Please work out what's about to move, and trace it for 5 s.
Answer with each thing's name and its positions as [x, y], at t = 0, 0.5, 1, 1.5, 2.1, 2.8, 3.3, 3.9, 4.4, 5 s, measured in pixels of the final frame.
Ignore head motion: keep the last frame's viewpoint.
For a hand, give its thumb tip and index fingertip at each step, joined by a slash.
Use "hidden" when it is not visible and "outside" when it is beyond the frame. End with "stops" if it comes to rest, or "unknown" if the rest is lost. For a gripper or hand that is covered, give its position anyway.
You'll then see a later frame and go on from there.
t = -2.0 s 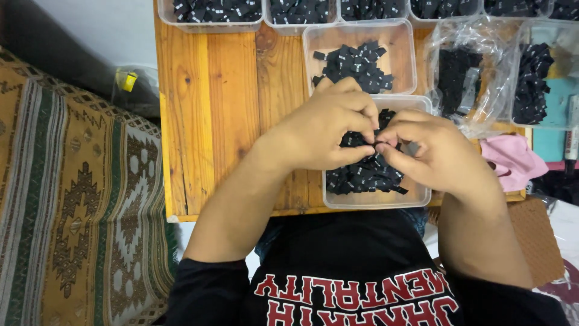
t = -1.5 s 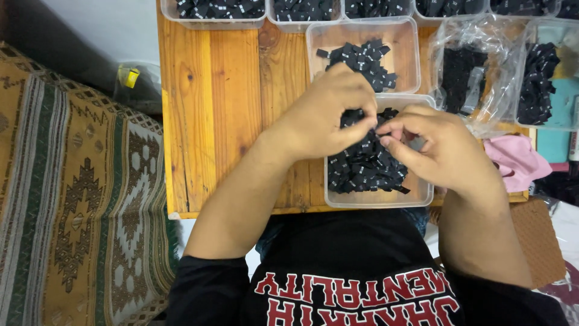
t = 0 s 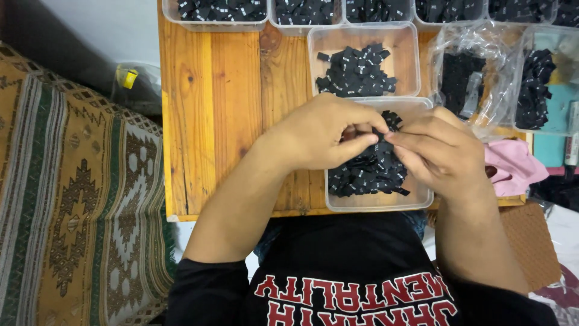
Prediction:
small bunch of black size labels: [379, 135] [381, 136] [384, 138] [388, 140] [373, 139] [367, 126] [363, 128] [365, 120] [370, 120] hidden
left hand: [371, 139]/[385, 137] [373, 145]/[394, 123] [359, 105]/[371, 92] [381, 143]/[396, 134] [367, 140]/[378, 140] [360, 128]/[371, 123] [358, 137]/[373, 136] [363, 119]/[366, 118] [366, 116]/[366, 117] [358, 93]/[364, 81]
right hand: [391, 143]/[388, 137] [392, 138]/[392, 133] [398, 141]/[401, 141] [396, 157]/[397, 154] [415, 126]/[421, 133] [402, 94]/[405, 82] [375, 133]/[384, 134] [370, 134]/[371, 128] [377, 134]/[377, 127] [396, 133]/[396, 130]

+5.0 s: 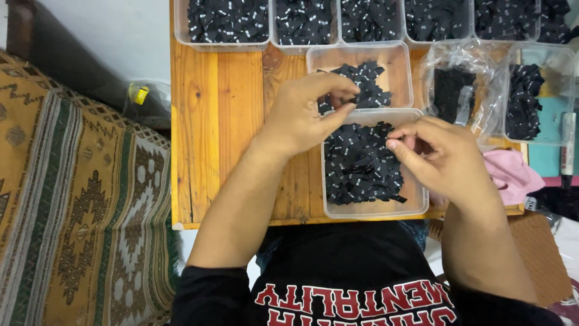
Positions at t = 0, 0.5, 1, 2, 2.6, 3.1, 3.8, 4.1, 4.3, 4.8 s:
small bunch of black size labels: hidden hidden hidden hidden hidden [362, 127] hidden hidden hidden [380, 128]
left hand: [353, 106]/[357, 95] [352, 105]/[357, 90] [353, 106]/[358, 98] [351, 105]/[357, 101] [352, 105]/[358, 100] [358, 122]/[351, 133] [360, 96]/[344, 104] [356, 98]/[346, 102] [357, 101]/[346, 104] [377, 130]/[372, 129]
right hand: [390, 143]/[390, 141] [387, 145]/[384, 136] [361, 151]/[356, 148] [339, 153]/[334, 145] [332, 157]/[334, 155] [365, 129]/[370, 135] [401, 128]/[397, 121] [385, 141]/[397, 150] [383, 139]/[393, 150] [384, 140]/[386, 126]

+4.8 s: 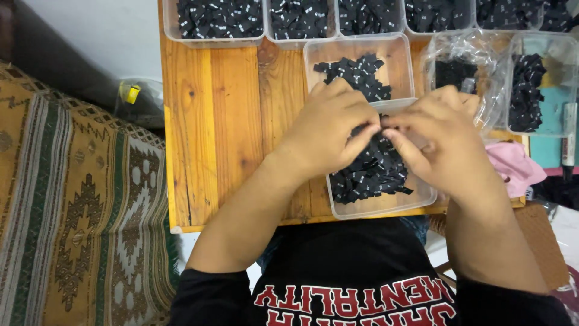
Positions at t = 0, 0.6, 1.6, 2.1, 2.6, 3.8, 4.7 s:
small bunch of black size labels: [382, 125] hidden [383, 139] [381, 139] [382, 131] hidden hidden
left hand: [379, 128]/[373, 126] [362, 109]/[372, 101] [381, 134]/[383, 135] [375, 136]/[379, 139] [374, 127]/[382, 129] [354, 95]/[367, 85] [382, 135]/[389, 116]
right hand: [385, 137]/[388, 122] [400, 130]/[391, 134] [387, 148]/[401, 135] [386, 152]/[394, 128] [392, 147]/[396, 118] [408, 143]/[405, 120] [409, 142]/[403, 120]

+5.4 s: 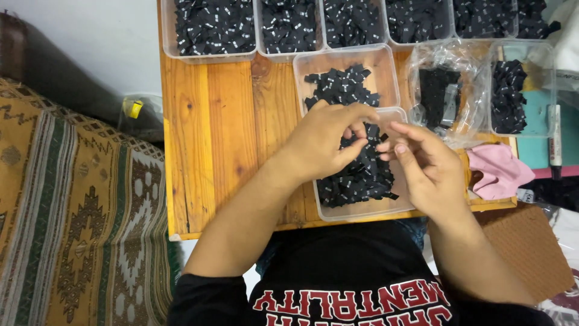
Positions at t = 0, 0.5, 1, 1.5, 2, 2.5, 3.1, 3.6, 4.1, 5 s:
small bunch of black size labels: hidden hidden hidden hidden hidden [366, 151] [341, 109] [344, 108] [348, 105] [362, 136]
left hand: [364, 143]/[381, 120] [363, 139]/[364, 128] [342, 173]/[363, 160] [349, 151]/[353, 145] [351, 126]/[354, 127] [358, 153]/[365, 147] [342, 111]/[349, 110] [345, 110]/[350, 106] [346, 111]/[355, 98] [360, 132]/[362, 132]
right hand: [400, 145]/[392, 126] [412, 142]/[414, 128] [387, 147]/[383, 150] [377, 147]/[379, 147] [376, 144]/[379, 152] [373, 159]/[368, 152] [391, 133]/[377, 116] [376, 139]/[367, 142] [366, 147]/[373, 151] [366, 155]/[369, 132]

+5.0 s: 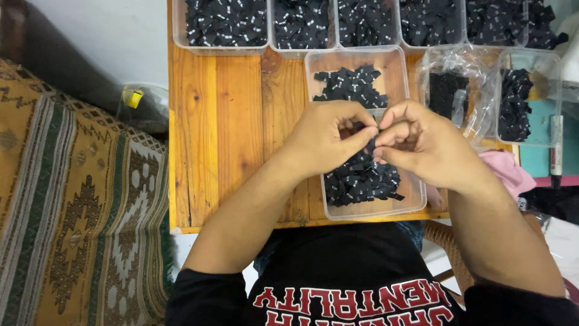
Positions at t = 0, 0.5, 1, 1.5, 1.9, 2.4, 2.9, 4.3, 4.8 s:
small bunch of black size labels: [375, 136] [378, 135] [374, 130] [366, 122] [364, 126] [369, 126] stops
left hand: [374, 132]/[376, 132] [372, 130]/[381, 128] [371, 129]/[378, 129] [362, 115]/[373, 102] [358, 115]/[376, 115] [367, 126]/[384, 102] [370, 134]/[379, 94] [369, 133]/[385, 105] [375, 141]/[381, 109]
right hand: [377, 155]/[381, 133] [384, 138]/[394, 122] [378, 135]/[382, 101] [385, 142]/[383, 150] [382, 144]/[384, 150] [385, 140]/[383, 138] [377, 129]/[382, 128] [379, 145]/[378, 134] [373, 145]/[386, 130]

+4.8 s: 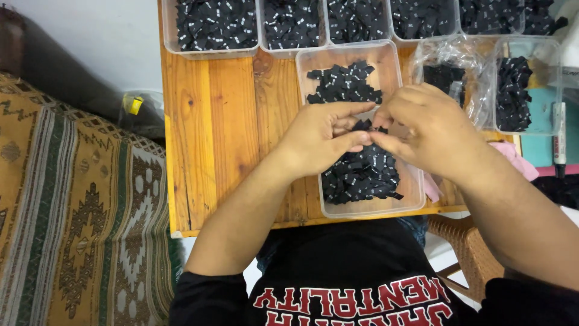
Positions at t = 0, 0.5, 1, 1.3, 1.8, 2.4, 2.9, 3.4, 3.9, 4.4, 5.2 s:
small bunch of black size labels: [362, 127] [356, 124] [356, 124] [359, 125] [355, 122] [352, 123] [346, 122] [357, 135] [363, 144] [361, 134] [357, 131]
left hand: [368, 138]/[374, 105] [358, 125]/[371, 98] [356, 124]/[371, 99] [357, 123]/[371, 100] [359, 130]/[370, 104] [353, 124]/[367, 103] [348, 123]/[359, 106] [357, 128]/[372, 119] [362, 136]/[382, 129] [370, 138]/[378, 124] [356, 127]/[372, 120]
right hand: [367, 141]/[379, 126] [382, 145]/[378, 145] [378, 147]/[387, 150] [375, 136]/[375, 136] [368, 128]/[371, 123] [395, 140]/[386, 146] [391, 145]/[381, 140] [388, 145]/[383, 141] [382, 151]/[368, 148] [414, 141]/[403, 134] [389, 169]/[393, 163]

